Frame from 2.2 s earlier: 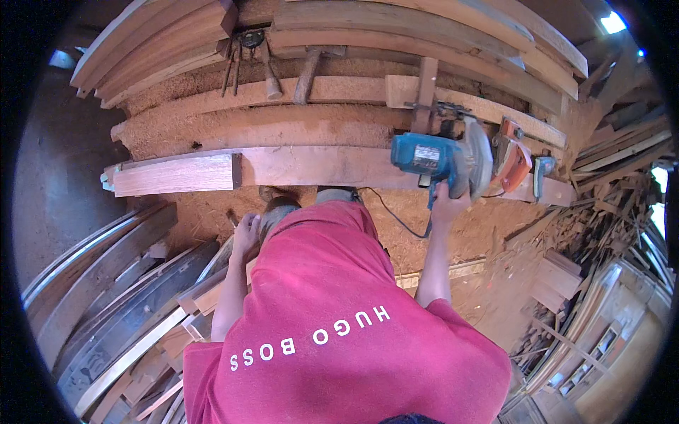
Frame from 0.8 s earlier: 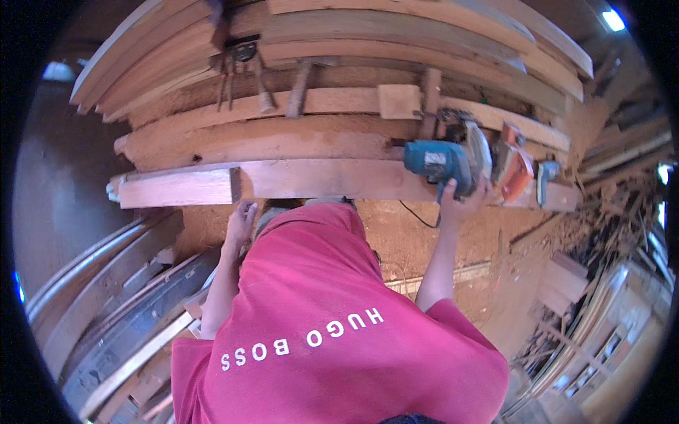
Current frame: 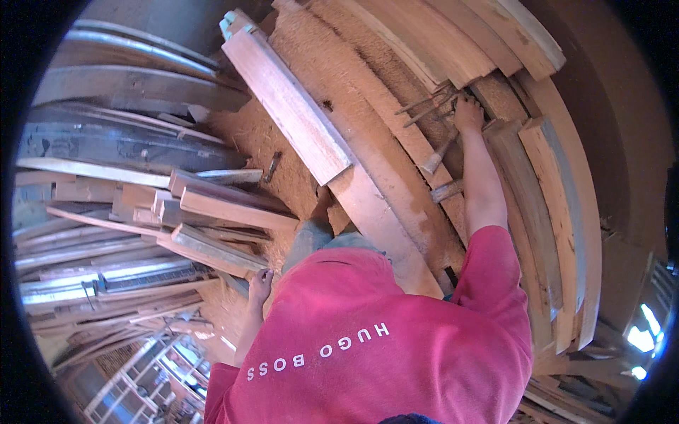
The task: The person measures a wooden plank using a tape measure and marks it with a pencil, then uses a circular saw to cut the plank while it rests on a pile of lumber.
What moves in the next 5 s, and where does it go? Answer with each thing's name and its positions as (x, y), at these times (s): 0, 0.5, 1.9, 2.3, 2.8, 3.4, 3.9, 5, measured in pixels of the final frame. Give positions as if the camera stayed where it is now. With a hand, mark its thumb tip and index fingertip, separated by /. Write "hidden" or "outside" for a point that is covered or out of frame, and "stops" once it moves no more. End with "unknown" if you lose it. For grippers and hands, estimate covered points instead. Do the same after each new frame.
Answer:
black tape measure with yellow blade: (458, 103) (409, 171) (299, 205) (291, 209) (293, 211) (292, 211) (287, 181) (263, 195)
left hand: (271, 270)/(268, 271) (310, 204)/(312, 203) (316, 196)/(309, 203) (311, 199)/(306, 210) (312, 200)/(309, 211) (312, 200)/(308, 207) (305, 168)/(306, 173) (259, 193)/(258, 197)
right hand: (458, 104)/(462, 95) (401, 165)/(412, 162) (356, 223)/(366, 223) (343, 249)/(348, 250) (343, 249)/(352, 250) (342, 252)/(347, 252) (352, 238)/(359, 238) (445, 182)/(449, 179)

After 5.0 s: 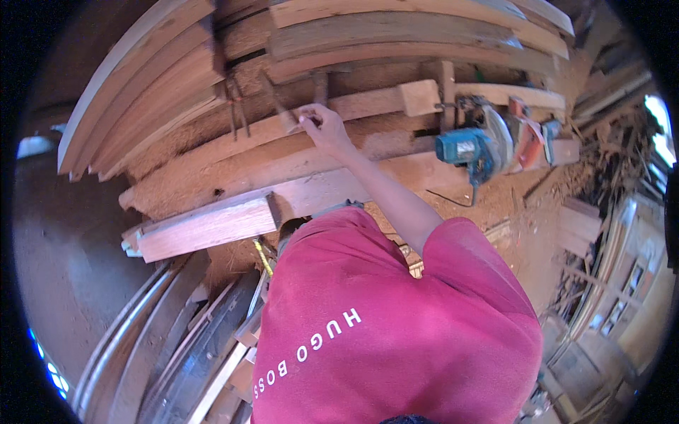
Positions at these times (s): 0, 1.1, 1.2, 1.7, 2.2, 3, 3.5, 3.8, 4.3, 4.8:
black tape measure with yellow blade: (272, 276) (249, 260) (246, 262) (221, 224) (204, 224) (237, 181) (256, 175) stops
black pen: hidden hidden hidden hidden hidden (337, 282) (294, 275) (297, 264) (292, 254) (290, 231)
left hand: (270, 277)/(274, 279) (250, 251)/(254, 257) (247, 251)/(250, 257) (224, 217)/(226, 219) (206, 213)/(207, 216) (243, 190)/(241, 182) (260, 185)/(259, 175) stops
right hand: (304, 118)/(305, 111) (346, 186)/(342, 180) (347, 183)/(343, 176) (206, 277)/(185, 243) unknown

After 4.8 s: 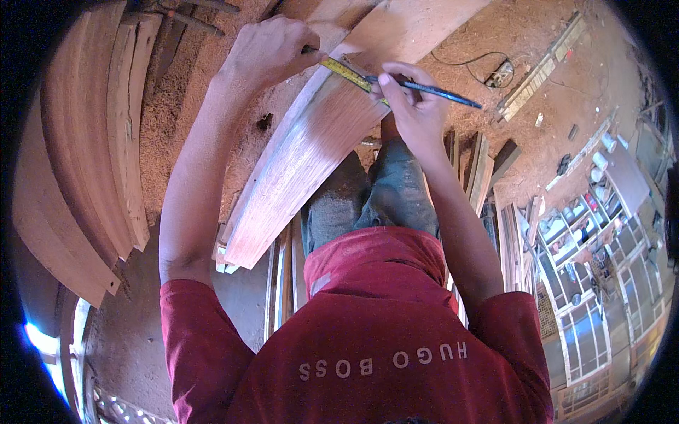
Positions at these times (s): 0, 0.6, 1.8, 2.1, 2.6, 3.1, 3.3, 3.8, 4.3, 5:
black tape measure with yellow blade: (304, 50) (308, 48) (299, 45) (299, 43) (297, 42) (299, 42) (298, 44) (289, 70) (279, 108) (279, 109)
black pen: (424, 89) (402, 73) (405, 91) (403, 82) (402, 82) (403, 80) (403, 80) (407, 79) (410, 72) (411, 73)
left hand: (315, 56)/(302, 48) (315, 53)/(297, 48) (312, 52)/(294, 43) (312, 51)/(294, 41) (304, 49)/(286, 42) (304, 50)/(285, 45) (303, 50)/(283, 47) (304, 73)/(286, 68) (295, 110)/(282, 106) (296, 110)/(283, 107)
right hand: (380, 79)/(382, 71) (353, 67)/(360, 61) (358, 73)/(367, 67) (356, 72)/(364, 66) (354, 71)/(362, 65) stops

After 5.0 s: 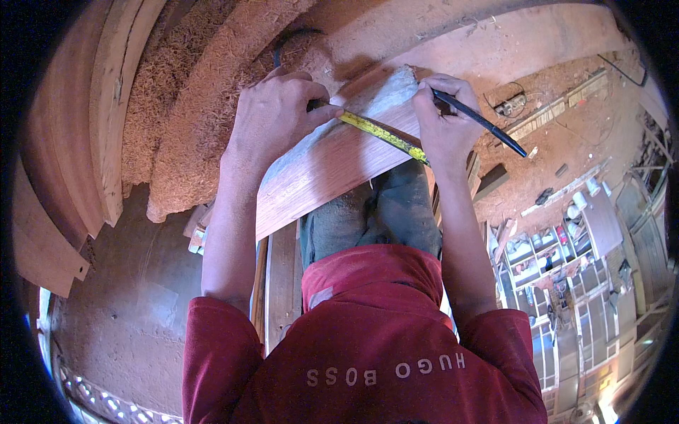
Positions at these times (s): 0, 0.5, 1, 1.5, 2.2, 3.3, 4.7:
black tape measure with yellow blade: (315, 105) (314, 105) (315, 108) (324, 148) (468, 217) (552, 2) hidden
black pen: (475, 117) (475, 113) (472, 112) (547, 142) hidden hidden hidden
left hand: (337, 113)/(319, 103) (335, 112)/(318, 101) (336, 114)/(319, 104) (352, 155)/(327, 134) (483, 217)/(456, 181) outside unknown
right hand: (419, 87)/(428, 82) (419, 87)/(429, 81) (416, 86)/(423, 81) (520, 109)/(497, 97) outside unknown

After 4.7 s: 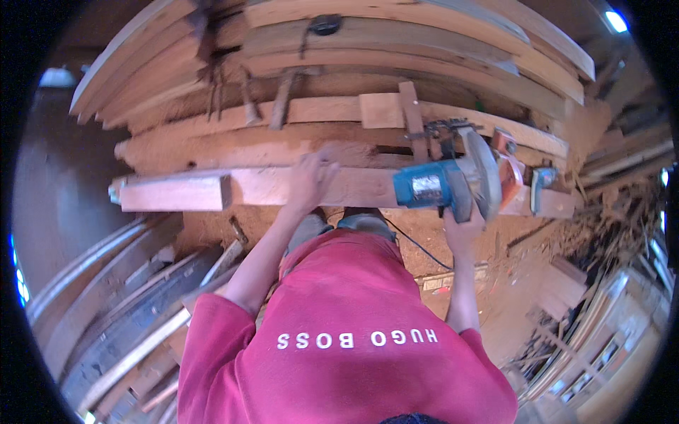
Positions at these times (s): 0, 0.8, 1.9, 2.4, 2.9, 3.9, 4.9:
blue circular saw: (450, 182) (262, 253) (244, 217) (246, 202) stops
left hand: (339, 167)/(332, 153) (249, 220)/(246, 225) (233, 218)/(234, 228) (231, 212)/(217, 217) (226, 213)/(214, 214) stops
right hand: (450, 210)/(463, 187) (283, 283)/(251, 258) (257, 240)/(234, 218) (242, 236)/(222, 209) (240, 237)/(221, 211) (237, 231)/(218, 207) (236, 230)/(220, 206)

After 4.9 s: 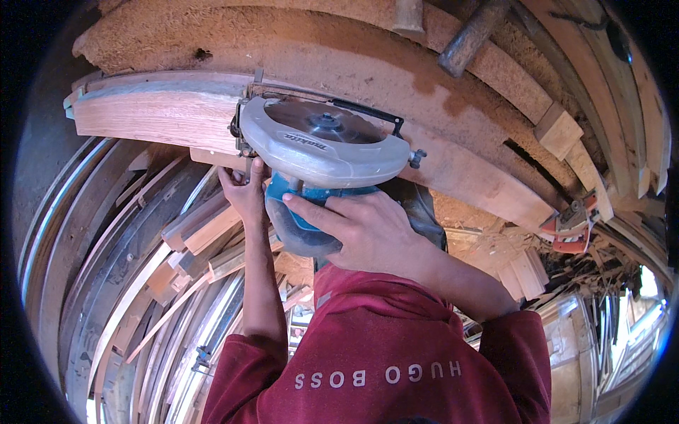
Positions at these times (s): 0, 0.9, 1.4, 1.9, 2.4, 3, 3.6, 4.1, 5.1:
blue circular saw: (318, 166) (318, 167) (317, 167) (314, 164) (307, 165) (310, 158) (318, 143) (308, 161) (366, 215)
left hand: (258, 158)/(230, 152) (257, 157)/(227, 153) (256, 155)/(236, 149) (263, 159)/(243, 163) (255, 161)/(239, 154) (260, 130)/(251, 145) (260, 139)/(247, 135) (254, 142)/(251, 135) (278, 191)/(305, 199)
right hand: (320, 247)/(289, 200) (319, 245)/(286, 199) (330, 246)/(286, 190) (328, 227)/(290, 175) (328, 215)/(292, 166) (329, 206)/(297, 157) unknown

